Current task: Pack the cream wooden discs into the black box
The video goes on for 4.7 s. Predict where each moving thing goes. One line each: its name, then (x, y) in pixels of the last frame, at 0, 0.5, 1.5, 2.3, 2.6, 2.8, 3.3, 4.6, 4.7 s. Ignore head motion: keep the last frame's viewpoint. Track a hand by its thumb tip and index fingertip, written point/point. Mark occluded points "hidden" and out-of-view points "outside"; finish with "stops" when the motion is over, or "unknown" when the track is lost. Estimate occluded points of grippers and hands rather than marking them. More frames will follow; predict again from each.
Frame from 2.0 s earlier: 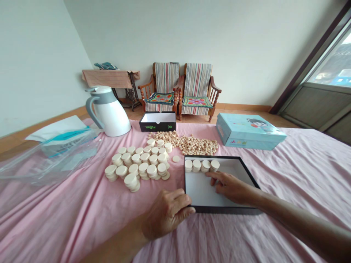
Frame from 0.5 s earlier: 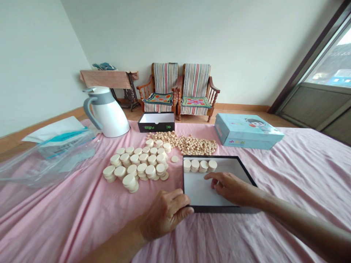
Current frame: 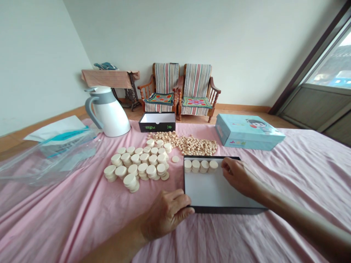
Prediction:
stack of cream wooden discs: (168, 148) (168, 148) (168, 148) (168, 148) (168, 148) (168, 148) (165, 147) (179, 143) (192, 147)
left hand: (193, 212)/(188, 211) (193, 211)/(188, 211) (191, 210)/(192, 201) (147, 189)/(148, 187) (162, 198)/(164, 201) (171, 202)/(170, 208) stops
right hand: (225, 171)/(221, 171) (216, 169)/(217, 166) (216, 171)/(215, 171) (195, 207)/(189, 206) (197, 194)/(192, 191) (190, 168)/(186, 164) (168, 151)/(166, 145) (182, 147)/(178, 143) (195, 151)/(190, 147)

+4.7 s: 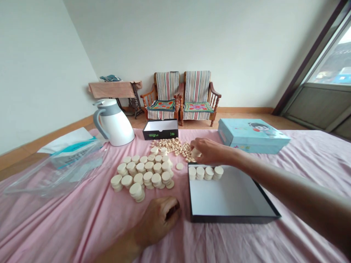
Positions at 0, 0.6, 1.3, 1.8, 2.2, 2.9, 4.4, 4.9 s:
stack of cream wooden discs: (196, 153) (230, 178) (230, 177) (226, 175) stops
left hand: (176, 211)/(175, 217) (178, 208)/(176, 216) (178, 207)/(175, 216) (177, 208)/(175, 216) (179, 212)/(184, 201) (196, 222)/(198, 211) (193, 219)/(196, 216) (194, 221)/(193, 219)
right hand: (199, 158)/(193, 154) (234, 183)/(227, 177) (240, 185)/(233, 177) (234, 179)/(228, 170) (238, 184)/(236, 187) (232, 190)/(227, 191) (234, 182)/(227, 176) (238, 183)/(229, 182)

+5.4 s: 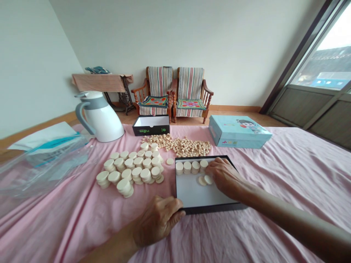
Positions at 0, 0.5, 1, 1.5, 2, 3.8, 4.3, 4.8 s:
cream wooden disc: (208, 179) (208, 180) (211, 182) (213, 165) hidden hidden hidden hidden
right hand: (209, 175)/(210, 181) (214, 186)/(209, 182) (217, 185)/(213, 179) (220, 170)/(215, 164) (208, 188)/(203, 187) (214, 176)/(210, 175) (214, 168)/(211, 164) (217, 166)/(210, 161)

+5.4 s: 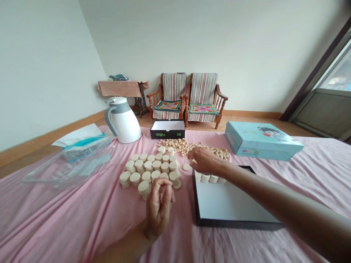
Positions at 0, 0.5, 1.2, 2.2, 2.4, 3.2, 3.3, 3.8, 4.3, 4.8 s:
cream wooden disc: (186, 167) hidden hidden (200, 175) (200, 174) (172, 176) (173, 176) hidden hidden hidden
left hand: (168, 189)/(170, 188) (170, 188)/(173, 190) (178, 189)/(177, 198) (164, 181)/(167, 183) (162, 179)/(165, 180) (154, 176)/(157, 176) (154, 176)/(157, 176) (155, 176)/(158, 175) (156, 177)/(158, 176) (150, 173)/(153, 173)

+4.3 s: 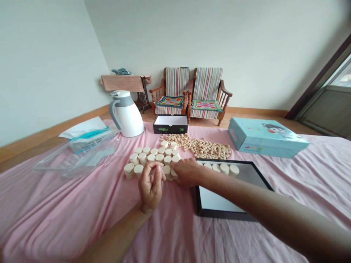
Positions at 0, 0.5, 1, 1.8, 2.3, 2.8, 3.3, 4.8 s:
stack of cream wooden discs: (174, 173) (174, 175) (174, 176) (175, 176) (192, 180) (211, 184) (213, 184) (203, 179)
left hand: (160, 168)/(161, 167) (154, 164)/(156, 165) (156, 164)/(158, 165) (171, 179)/(173, 179) (219, 187)/(214, 190) (211, 187)/(208, 192) (209, 187)/(212, 194) (197, 178)/(195, 173)
right hand: (179, 181)/(175, 169) (178, 181)/(176, 174) (178, 180)/(175, 176) (178, 177)/(175, 174) (221, 190)/(215, 181) (216, 191)/(210, 183) (223, 196)/(214, 181) (206, 193)/(207, 180)

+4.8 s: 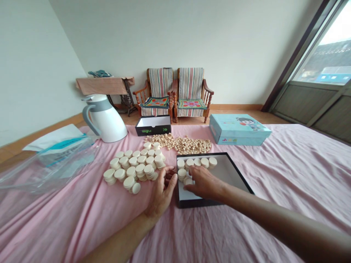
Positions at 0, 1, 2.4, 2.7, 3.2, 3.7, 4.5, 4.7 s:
left hand: (176, 175)/(175, 170) (173, 173)/(173, 169) (179, 179)/(176, 166) (180, 180)/(175, 166) (180, 180)/(175, 166) (173, 174)/(172, 167) (167, 171)/(166, 167) (167, 171)/(167, 167)
right hand: (186, 187)/(188, 176) (188, 174)/(185, 170) (196, 180)/(188, 180) (196, 186)/(187, 188) (196, 183)/(190, 183) (215, 161)/(208, 161) (205, 165)/(206, 162) (205, 165)/(205, 162)

